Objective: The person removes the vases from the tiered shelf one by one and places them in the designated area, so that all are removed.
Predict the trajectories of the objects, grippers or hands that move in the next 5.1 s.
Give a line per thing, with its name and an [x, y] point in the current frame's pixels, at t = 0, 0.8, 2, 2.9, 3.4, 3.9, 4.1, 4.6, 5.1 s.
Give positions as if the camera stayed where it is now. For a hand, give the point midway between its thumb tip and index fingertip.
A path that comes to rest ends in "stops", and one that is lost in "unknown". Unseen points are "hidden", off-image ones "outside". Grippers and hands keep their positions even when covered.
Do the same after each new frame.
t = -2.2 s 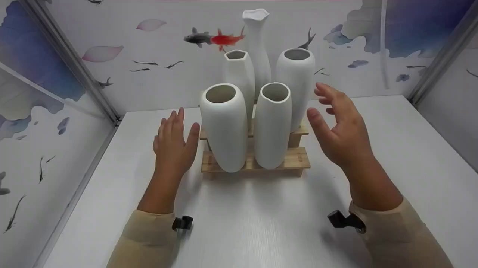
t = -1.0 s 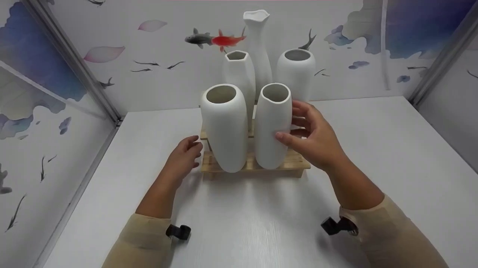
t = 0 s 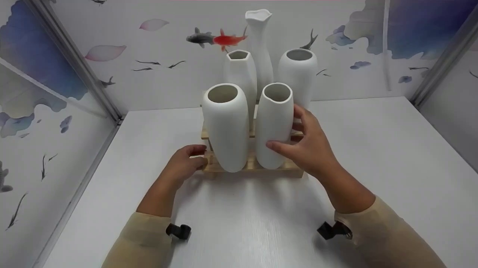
slim white vase with wavy rim: [274, 127] [279, 125] [352, 90] [338, 103] [329, 109] [325, 108] stops
right hand: [279, 126] [285, 123] [356, 85] [344, 97] [336, 103] [331, 105] [332, 105] [334, 102] [341, 94]

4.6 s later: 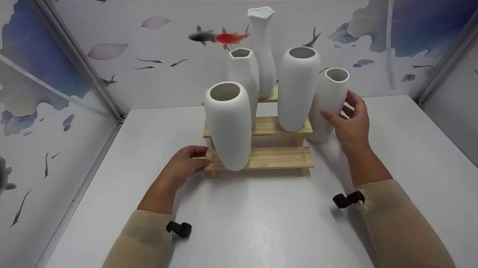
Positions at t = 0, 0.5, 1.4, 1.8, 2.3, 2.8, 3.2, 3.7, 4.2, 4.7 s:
right hand: [336, 101] [344, 92] [315, 100] [290, 115] [269, 128] [255, 135] [249, 139] [242, 136] stops

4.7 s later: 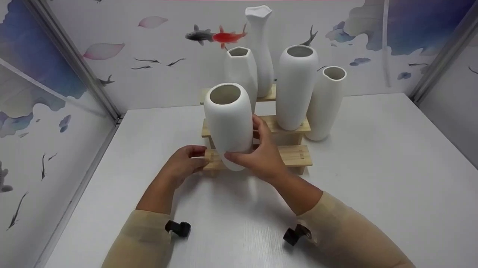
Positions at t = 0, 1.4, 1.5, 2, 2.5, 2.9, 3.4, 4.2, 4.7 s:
large wide white vase: [229, 127] [333, 69] [342, 64] [371, 56] [398, 55] [394, 65] [376, 82] [367, 98] [364, 100]
right hand: [239, 134] [328, 89] [336, 85] [366, 70] [390, 70] [389, 76] [375, 90] [368, 103] [365, 106]

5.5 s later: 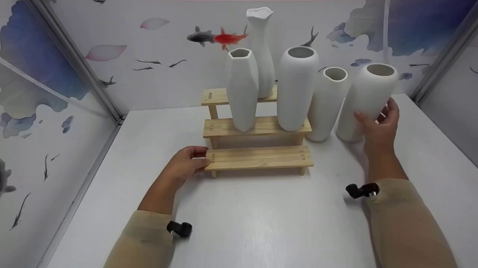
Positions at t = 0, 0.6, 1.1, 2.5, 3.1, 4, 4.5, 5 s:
right hand: [372, 104] [392, 91] [395, 84] [312, 102] [302, 106] [300, 108] [304, 107] [304, 107]

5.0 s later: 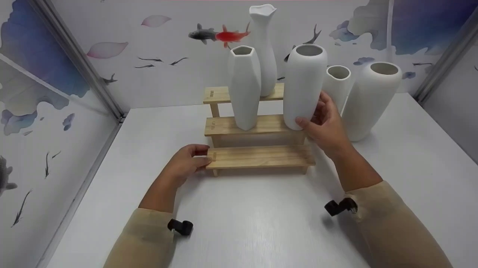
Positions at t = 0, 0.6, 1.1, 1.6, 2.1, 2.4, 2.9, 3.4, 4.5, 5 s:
medium round-shouldered white vase: [304, 87] [306, 88] [317, 78] [343, 62] [393, 60] [423, 61] [445, 70] [433, 89] [409, 108] [409, 108]
right hand: [307, 105] [307, 104] [316, 97] [337, 86] [381, 86] [406, 86] [433, 92] [422, 107] [405, 121] [407, 122]

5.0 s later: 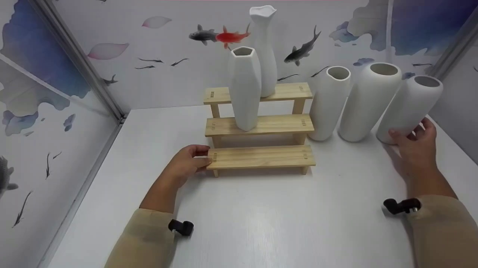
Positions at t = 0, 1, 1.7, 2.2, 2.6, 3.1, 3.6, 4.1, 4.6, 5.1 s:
faceted white vase with pentagonal mouth: [245, 88] [245, 88] [245, 88] [245, 88] [245, 88] [245, 88] [245, 88] [245, 88] [247, 89] [263, 92]
right hand: [407, 122] [402, 108] [348, 110] [316, 114] [292, 110] [267, 103] [253, 98] [250, 98] [251, 99] [266, 103]

